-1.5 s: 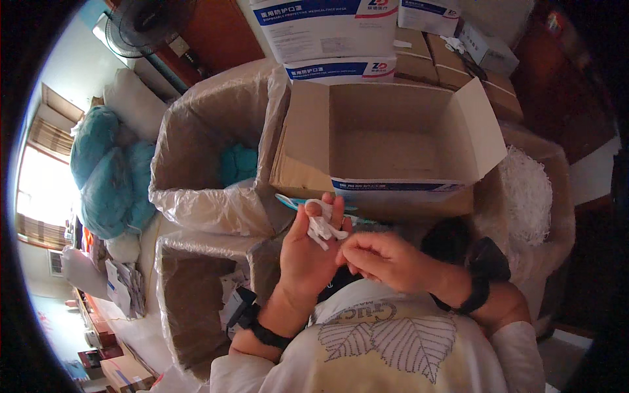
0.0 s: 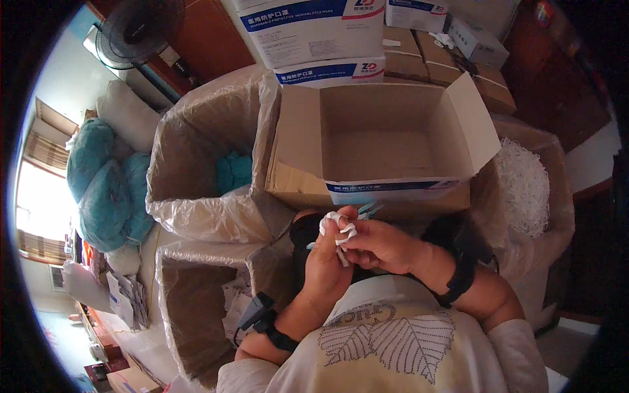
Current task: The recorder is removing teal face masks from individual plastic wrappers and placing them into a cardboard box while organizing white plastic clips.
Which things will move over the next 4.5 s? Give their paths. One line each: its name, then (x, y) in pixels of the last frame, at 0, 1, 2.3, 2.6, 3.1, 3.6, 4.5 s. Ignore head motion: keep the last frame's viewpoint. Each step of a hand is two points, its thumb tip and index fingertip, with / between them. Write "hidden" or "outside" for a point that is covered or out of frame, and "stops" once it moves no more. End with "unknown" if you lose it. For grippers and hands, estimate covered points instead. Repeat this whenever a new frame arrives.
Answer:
bunch of teal face masks: (362, 211) (374, 221) (276, 237) (345, 212) (328, 207) (355, 241) (338, 269)
bunch of white ear loops: (339, 234) (338, 236) (306, 225) (309, 224) (318, 226) (336, 254) (310, 250)
left hand: (322, 221)/(347, 212) (313, 224)/(338, 220) (284, 212)/(300, 217) (290, 214)/(314, 208) (299, 217)/(322, 214) (316, 242)/(343, 261) (280, 230)/(299, 247)
right hand: (343, 236)/(340, 241) (347, 246)/(347, 260) (328, 242)/(327, 235) (319, 246)/(319, 238) (321, 242)/(319, 246) (369, 298)/(373, 301) (428, 258)/(425, 266)

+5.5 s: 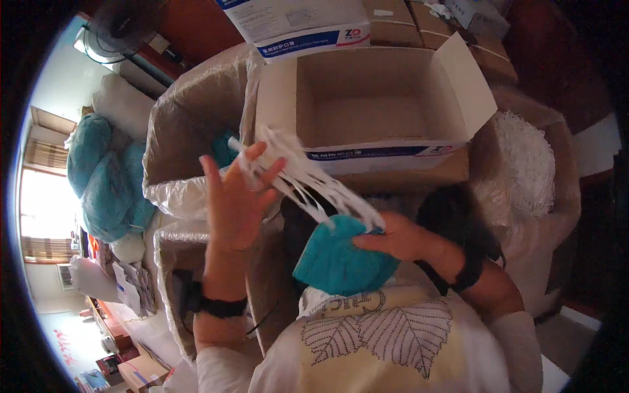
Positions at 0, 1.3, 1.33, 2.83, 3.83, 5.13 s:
bunch of teal face masks: (342, 259) (363, 267) (363, 266) (375, 296) (295, 263) (370, 287)
bunch of white ear loops: (310, 184) (361, 223) (361, 223) (392, 280) (327, 213) (407, 247)
left hand: (211, 155)/(255, 144) (351, 232)/(359, 239) (351, 231)/(359, 236) (308, 287)/(310, 285) (317, 236)/(336, 233) (372, 254)/(367, 262)
right hand: (357, 242)/(347, 228) (360, 247)/(357, 229) (360, 242)/(356, 228) (452, 299)/(454, 298) (330, 253)/(326, 234) (399, 260)/(397, 276)

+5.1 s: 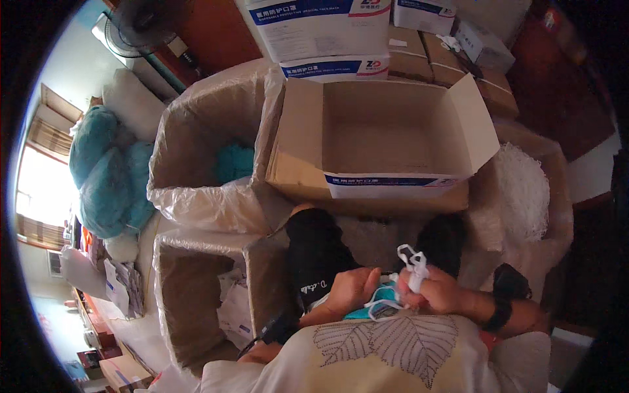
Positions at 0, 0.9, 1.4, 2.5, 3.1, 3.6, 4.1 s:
bunch of teal face masks: (374, 305) (206, 166) hidden hidden hidden hidden hidden
empty cardboard mask box: (388, 136) (388, 136) (388, 133) (114, 286) hidden hidden hidden
left hand: (377, 273)/(371, 281) (189, 163)/(206, 160) (306, 178)/(300, 164) (110, 286)/(119, 275) (161, 3)/outside unknown
right hand: (406, 279)/(403, 293) (540, 196)/(546, 188) (471, 179)/(469, 159) (409, 167)/(398, 129) unknown

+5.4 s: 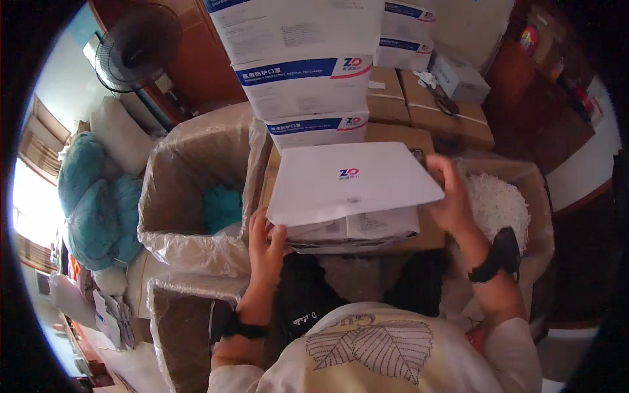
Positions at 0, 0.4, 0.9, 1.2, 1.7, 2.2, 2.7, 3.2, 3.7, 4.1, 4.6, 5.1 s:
full cardboard mask box: (352, 196) (343, 194) (338, 222) (344, 231) (369, 197) (363, 195) (365, 198) stops
stack of white mask packets: hidden hidden hidden hidden hidden hidden (393, 189) (393, 189) (393, 189) (397, 173) (399, 178) (318, 168)
left hand: (279, 226)/(271, 205) (278, 169)/(268, 154) (274, 177)/(264, 163) (289, 182)/(292, 174) (307, 147)/(308, 144) (336, 228)/(329, 188) (259, 207)/(236, 187) (308, 202)/(301, 182) (349, 228)/(353, 201) (347, 229)/(347, 203) (400, 168)/(394, 164) (291, 185)/(303, 164)
right hand: (418, 191)/(429, 159) (397, 136)/(398, 137) (374, 130)/(389, 118) (374, 157)/(377, 157) (420, 173)/(418, 157) (402, 222)/(406, 185) (469, 199)/(473, 177) (422, 195)/(419, 181) (407, 234)/(398, 193) (417, 216)/(409, 180) (417, 219)/(415, 184) (405, 229)/(397, 200)

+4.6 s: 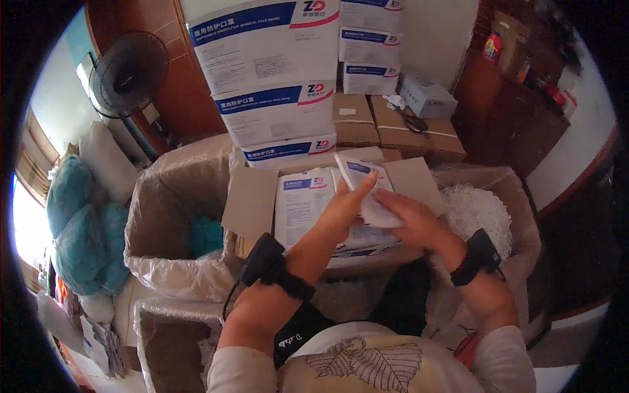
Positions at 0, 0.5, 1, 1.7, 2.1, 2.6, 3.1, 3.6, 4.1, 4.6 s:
stack of white mask packets: (366, 192) (288, 186) (287, 218) (335, 218) (310, 234) (326, 287) (330, 302) (311, 305) (304, 300) (332, 328)
left hand: (364, 182)/(361, 180) (262, 200)/(274, 183) (260, 223)/(279, 213) (307, 215)/(323, 210) (290, 246)/(284, 231) (281, 265)/(284, 262) (300, 284)/(307, 281) (270, 287)/(277, 282) (255, 291)/(262, 281) (322, 313)/(320, 305)
right hand: (386, 227)/(381, 195) (377, 240)/(366, 213) (374, 240)/(365, 205) (369, 286)/(359, 274) (370, 247)/(357, 240) (371, 298)/(359, 298) (367, 303)/(363, 302) (347, 314)/(347, 310) (332, 304)/(335, 302) (340, 316)/(346, 298)

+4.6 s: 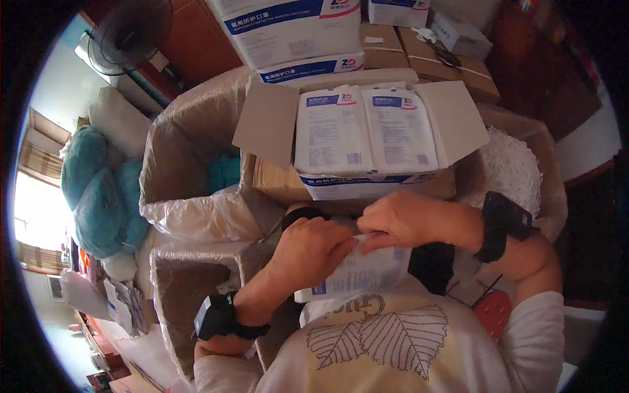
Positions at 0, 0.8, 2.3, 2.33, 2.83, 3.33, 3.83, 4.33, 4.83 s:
stack of white mask packets: (359, 267) (353, 274) (345, 278) (346, 277) (349, 280) (329, 270) (335, 251) (333, 254) (337, 258)
left hand: (349, 248)/(346, 238) (345, 245)/(342, 245) (340, 269)/(343, 265) (340, 267)/(343, 263) (346, 288)/(354, 261) (320, 272)/(322, 239) (308, 267)/(317, 235) (312, 257)/(319, 241) (323, 256)/(332, 242)
right hand: (369, 252)/(377, 231) (357, 250)/(370, 239) (365, 265)/(363, 255) (365, 265)/(362, 255) (385, 255)/(376, 242) (359, 243)/(356, 238) (345, 225)/(355, 227) (346, 236)/(348, 235) (354, 244)/(351, 241)

